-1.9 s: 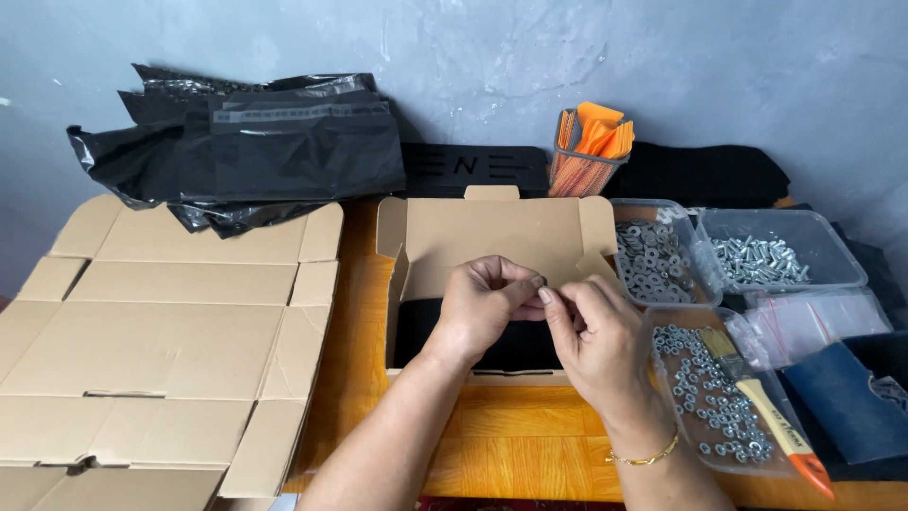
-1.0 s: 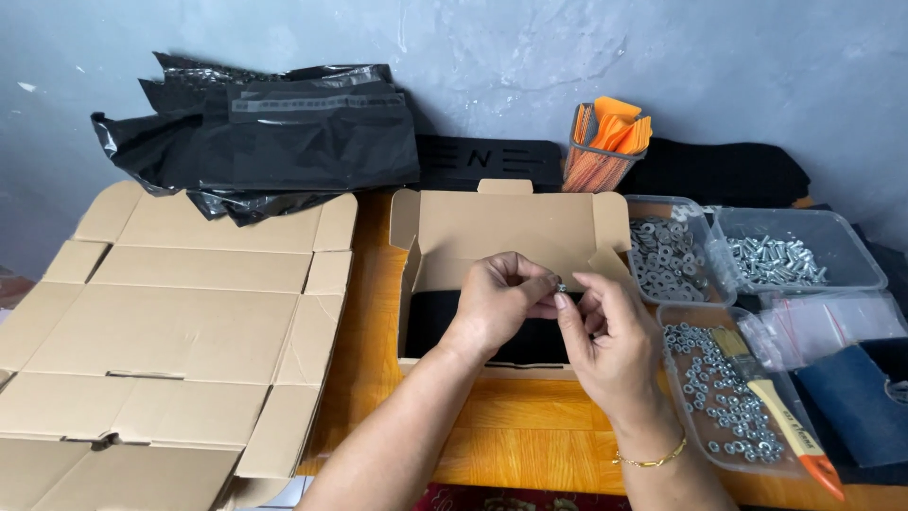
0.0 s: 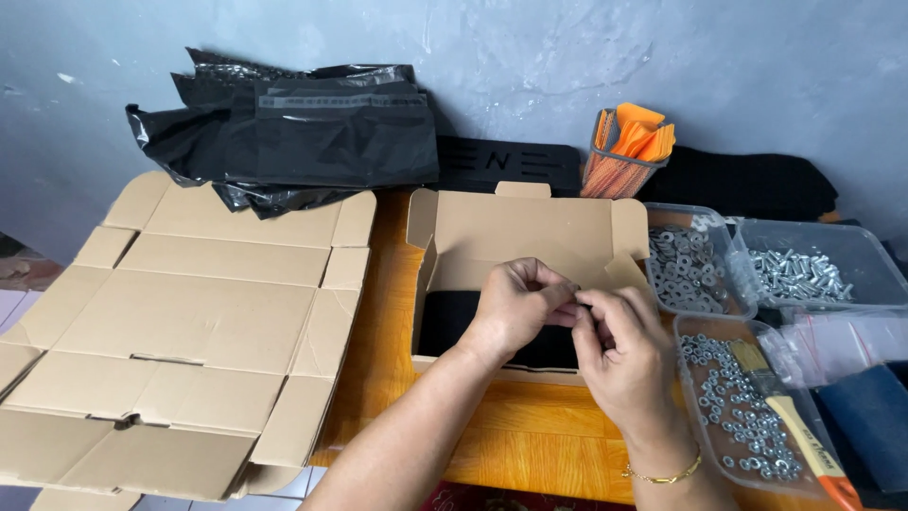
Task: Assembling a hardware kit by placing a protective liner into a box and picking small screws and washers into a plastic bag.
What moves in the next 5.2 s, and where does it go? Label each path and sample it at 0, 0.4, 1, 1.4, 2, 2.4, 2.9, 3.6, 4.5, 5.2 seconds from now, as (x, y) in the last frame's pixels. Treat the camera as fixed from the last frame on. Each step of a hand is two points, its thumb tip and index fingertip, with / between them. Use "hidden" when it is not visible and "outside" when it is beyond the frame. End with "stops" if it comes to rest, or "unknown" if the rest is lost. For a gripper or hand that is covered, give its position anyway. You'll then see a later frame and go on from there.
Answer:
right hand: (585, 306)/(581, 293) (582, 305)/(585, 292) (582, 303)/(589, 302) (585, 304)/(590, 304) (584, 304)/(592, 297) (585, 303)/(594, 305) (584, 306)/(594, 295) (588, 304)/(597, 303) (586, 304)/(597, 297) (590, 304)/(595, 311)

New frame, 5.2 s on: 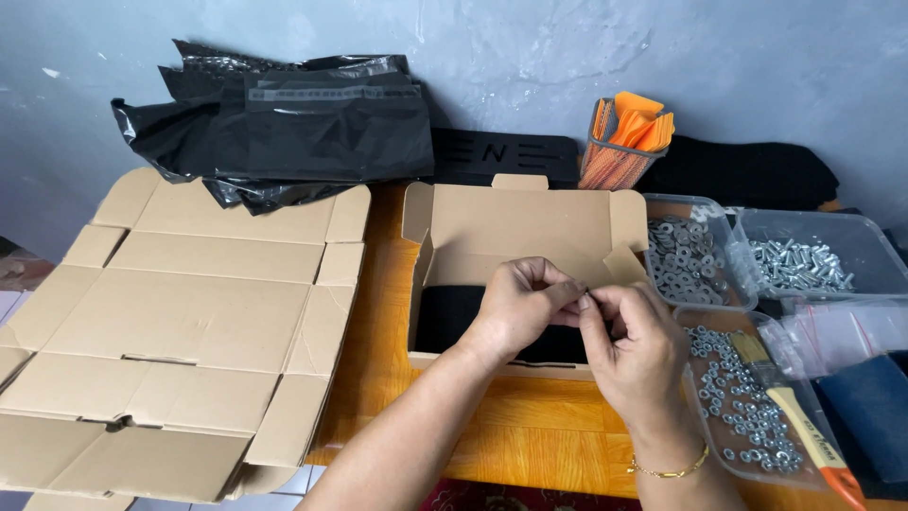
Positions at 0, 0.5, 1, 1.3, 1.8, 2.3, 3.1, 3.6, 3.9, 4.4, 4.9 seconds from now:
left hand: (583, 286)/(574, 293) (580, 280)/(575, 288) (580, 284)/(582, 288) (580, 283)/(582, 287) (579, 283)/(581, 287) (581, 284)/(584, 288) (578, 284)/(582, 288) (579, 287)/(584, 289) (578, 286)/(582, 288) (579, 290)/(584, 292) (523, 282)/(523, 281)

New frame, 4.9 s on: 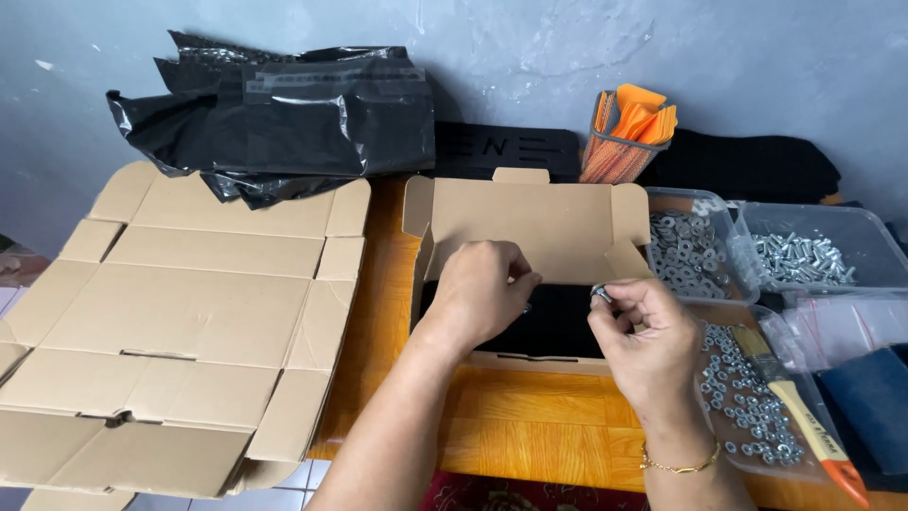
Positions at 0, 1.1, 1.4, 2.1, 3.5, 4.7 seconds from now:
silver bolt with nut and washer: (602, 294) (560, 304) (551, 306) (552, 310) (552, 310) hidden
small clear zip bag: hidden hidden hidden hidden (809, 324) (674, 299)
left hand: (526, 276)/(526, 276) (517, 313)/(525, 316) (520, 313)/(527, 309) (554, 251)/(535, 270) (564, 277)/(555, 269) (600, 284)/(590, 277)
right hand: (600, 303)/(607, 294) (560, 318)/(556, 312) (550, 318)/(549, 306) (652, 326)/(645, 312) (878, 350)/(844, 349) (674, 292)/(680, 299)

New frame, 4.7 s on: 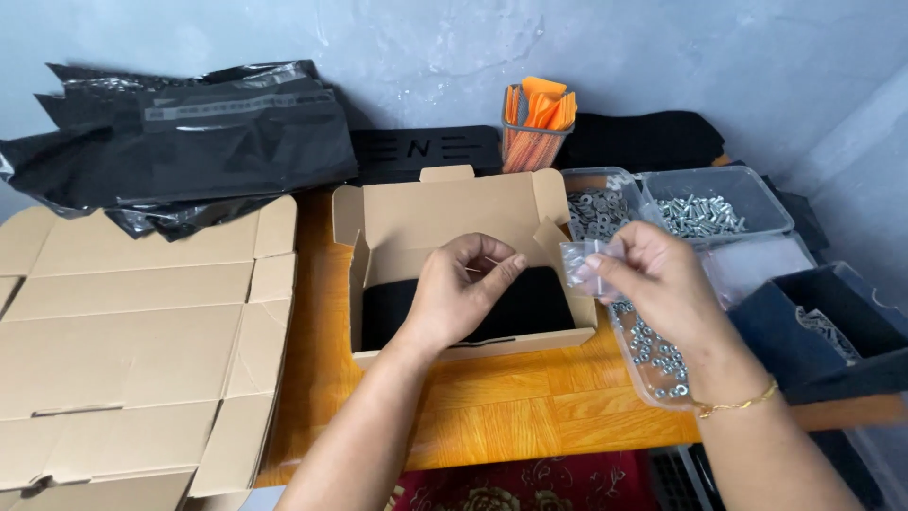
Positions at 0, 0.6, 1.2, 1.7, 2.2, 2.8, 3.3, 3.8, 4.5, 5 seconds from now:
small clear zip bag: (590, 267) (530, 275) (488, 280) (462, 280) (456, 287) (466, 285) (469, 285) (474, 278) (473, 272) (445, 256)
left hand: (522, 263)/(514, 258) (504, 272)/(516, 265) (480, 269)/(468, 252) (454, 245)/(455, 254) (466, 264)/(461, 265) (473, 257)/(466, 269) (483, 253)/(478, 267) (470, 241)/(466, 258) (497, 240)/(494, 243) (453, 208)/(450, 216)
right hand: (589, 261)/(595, 266) (553, 247)/(537, 244) (492, 266)/(501, 236) (469, 267)/(468, 255) (467, 267)/(462, 270) (479, 257)/(476, 286) (483, 259)/(472, 283) (503, 263)/(494, 275) (472, 251)/(463, 258) (488, 277)/(482, 276)

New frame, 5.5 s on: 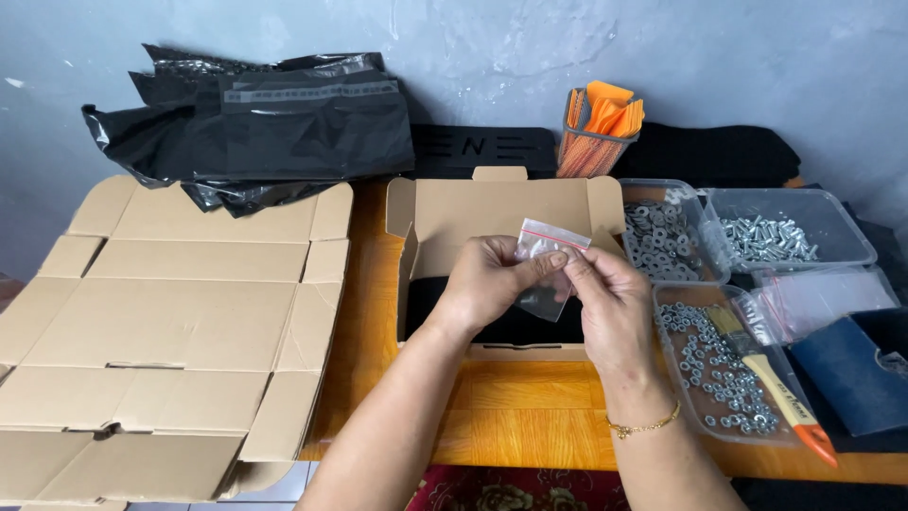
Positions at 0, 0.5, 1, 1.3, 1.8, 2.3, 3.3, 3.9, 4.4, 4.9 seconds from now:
small clear zip bag: (546, 268) (594, 247) (528, 264) (545, 265) (549, 234) (547, 237) (526, 248) (527, 250) (531, 251) (536, 256)
left hand: (585, 262)/(568, 277) (522, 247)/(519, 258) (535, 229)/(550, 246) (549, 238)/(555, 239) (574, 266)/(563, 246) (562, 257)/(559, 250) (553, 270)/(546, 271) (546, 273)/(548, 275) stops
right hand: (563, 248)/(550, 261) (621, 247)/(612, 237) (536, 286)/(539, 252) (543, 279)/(547, 259) (566, 268)/(556, 249) (564, 268)/(557, 249) (542, 285)/(542, 283) (545, 284)/(539, 272) (549, 282)/(545, 273) (542, 288)/(546, 265)

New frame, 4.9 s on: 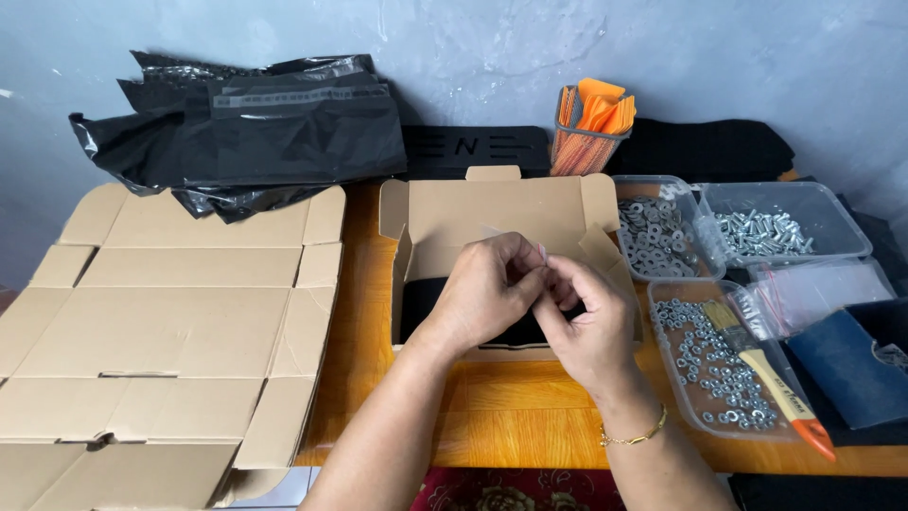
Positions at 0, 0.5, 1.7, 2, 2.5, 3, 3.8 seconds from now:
small clear zip bag: (531, 253) (539, 267) (547, 267) (545, 271) (545, 268) (544, 271) (513, 260)
left hand: (541, 273)/(541, 272) (534, 273)/(532, 277) (545, 308)/(547, 240) (550, 299)/(543, 254) (553, 293)/(539, 262) (549, 287)/(540, 269) (520, 275)/(507, 249)
right hand: (538, 284)/(541, 262) (546, 275)/(536, 271) (566, 273)/(568, 269) (565, 275)/(551, 270) (554, 269)/(540, 270) (542, 275)/(545, 297) (595, 254)/(583, 267)

